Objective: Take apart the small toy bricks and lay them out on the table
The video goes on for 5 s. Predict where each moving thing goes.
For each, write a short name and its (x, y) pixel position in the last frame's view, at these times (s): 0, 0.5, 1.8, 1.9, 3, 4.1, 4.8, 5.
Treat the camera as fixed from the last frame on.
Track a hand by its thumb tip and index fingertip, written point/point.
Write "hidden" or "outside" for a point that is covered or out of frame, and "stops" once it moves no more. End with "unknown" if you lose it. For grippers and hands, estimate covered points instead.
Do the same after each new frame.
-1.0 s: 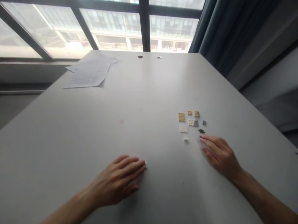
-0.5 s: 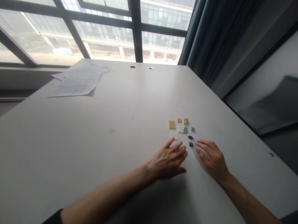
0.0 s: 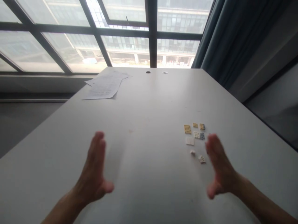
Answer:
pile of small toy bricks: (195, 135) (195, 135) (132, 129) (124, 132) (113, 137) (115, 137) (108, 131) (108, 131)
right hand: (208, 195)/(206, 145) (174, 210)/(159, 163) (125, 132)/(130, 121) (119, 137)/(122, 123) (118, 140)/(116, 128) (135, 123)/(133, 117) (200, 125)/(186, 118) (184, 160)/(177, 129)

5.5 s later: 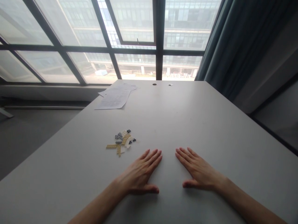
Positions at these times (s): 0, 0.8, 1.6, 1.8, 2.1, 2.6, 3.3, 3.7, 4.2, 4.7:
pile of small toy bricks: (122, 142) (131, 141) (167, 138) (164, 135) (164, 130) (167, 132) stops
long tan plate: hidden hidden hidden hidden hidden (157, 139) (158, 139) (162, 149) (163, 155) (164, 154)
left hand: (159, 194)/(164, 156) (135, 144)/(134, 131) (165, 153)/(163, 131) (165, 145)/(163, 131) (161, 140)/(159, 127) (154, 139)/(156, 136) (162, 141)/(156, 137) (163, 154)/(162, 143) (159, 158)/(160, 156) (159, 157)/(158, 158)
right hand: (183, 188)/(175, 155) (136, 156)/(142, 134) (167, 151)/(170, 131) (165, 142)/(164, 129) (169, 134)/(167, 125) (171, 144)/(167, 140) (170, 147)/(167, 142) (166, 149)/(160, 149) (166, 152)/(165, 151) (166, 150)/(166, 158)

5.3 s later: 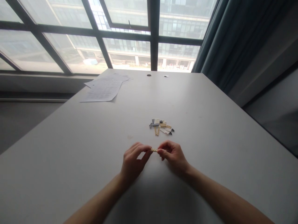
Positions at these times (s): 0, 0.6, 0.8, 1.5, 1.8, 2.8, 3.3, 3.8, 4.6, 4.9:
long tan plate: (155, 151) (155, 149) (154, 152) (148, 147) (146, 150) stops
long tan plate: (158, 132) (158, 132) (158, 132) (158, 132) (158, 132) (157, 137) (155, 147) (152, 147) (150, 157) (150, 159)
left hand: (151, 152)/(151, 151) (150, 150)/(151, 145) (150, 150)/(153, 146) (145, 153)/(148, 146) (142, 156)/(145, 151) (148, 152)/(148, 144) (147, 152)/(151, 148) (145, 151)/(149, 149) (148, 148)/(143, 148) (149, 148)/(146, 149)
right hand: (158, 151)/(160, 151) (157, 153)/(160, 151) (155, 158)/(159, 154) (157, 153)/(156, 150) (162, 143)/(161, 134) (158, 140)/(155, 136) (160, 143)/(153, 152) (158, 149)/(156, 151) (149, 169)/(149, 149) (149, 171)/(148, 148)

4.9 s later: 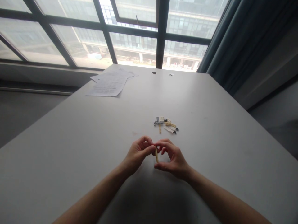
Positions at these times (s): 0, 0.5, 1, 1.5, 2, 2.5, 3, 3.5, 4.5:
long tan plate: (156, 156) (156, 149) (152, 148) stops
long tan plate: (160, 129) (160, 129) (160, 129) (160, 129) (159, 129) (162, 142) (162, 150) stops
left hand: (155, 145)/(151, 145) (144, 155)/(148, 150) (145, 157)/(151, 151) (145, 157)/(151, 151) (144, 154)/(150, 147) (149, 152)/(154, 146) (163, 156)/(163, 143) (161, 156)/(162, 144) (160, 156)/(162, 148)
right hand: (154, 168)/(154, 145) (159, 157)/(157, 144) (154, 153)/(153, 144) (152, 153)/(152, 144) (160, 137)/(157, 135) (166, 146)/(164, 145) (162, 152)/(165, 147) (160, 154)/(158, 156) (158, 157)/(161, 157)

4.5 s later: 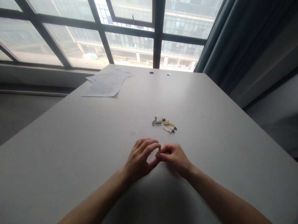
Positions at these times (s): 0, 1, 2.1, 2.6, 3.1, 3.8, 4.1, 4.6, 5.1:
long tan plate: (159, 151) (161, 144) (152, 147) stops
short tan brick: (166, 123) (166, 123) (166, 123) (166, 123) (166, 123) (162, 151) (161, 152) (160, 152) (161, 150)
left hand: (159, 156)/(160, 147) (152, 151)/(151, 143) (148, 152)/(151, 152) (147, 149)/(149, 147) (146, 146)/(148, 145) (158, 157)/(160, 150) (157, 155)/(159, 150) stops
right hand: (157, 156)/(160, 156) (162, 149)/(159, 139) (152, 153)/(152, 140) (155, 148)/(154, 136) (163, 123)/(167, 122) (165, 149)/(165, 149) (164, 150)/(163, 149) (158, 159)/(162, 148) (160, 157)/(161, 146)

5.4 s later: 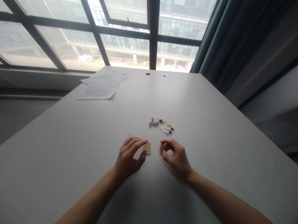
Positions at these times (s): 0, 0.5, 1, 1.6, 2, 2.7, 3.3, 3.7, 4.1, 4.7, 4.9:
short tan plate: (169, 126) (169, 126) (169, 126) (169, 126) (169, 126) (170, 125) (165, 128) (150, 149) (151, 150) (151, 153) (151, 153)
left hand: (145, 150)/(148, 143) (145, 151)/(149, 144) (145, 151)/(149, 144) (145, 150)/(149, 145) (145, 150)/(149, 145) (145, 150)/(149, 145) (148, 151)/(150, 145) (152, 154)/(151, 146) (152, 155)/(152, 147) (154, 157)/(152, 152) (153, 156)/(152, 151)
right hand: (163, 153)/(161, 143) (166, 149)/(162, 141) (164, 150)/(161, 140) (165, 149)/(161, 141) (167, 146)/(164, 138) (170, 125)/(168, 125) (165, 129)/(167, 128) (152, 150)/(156, 150) (152, 153)/(151, 152) (150, 157)/(153, 158) (150, 156)/(154, 157)

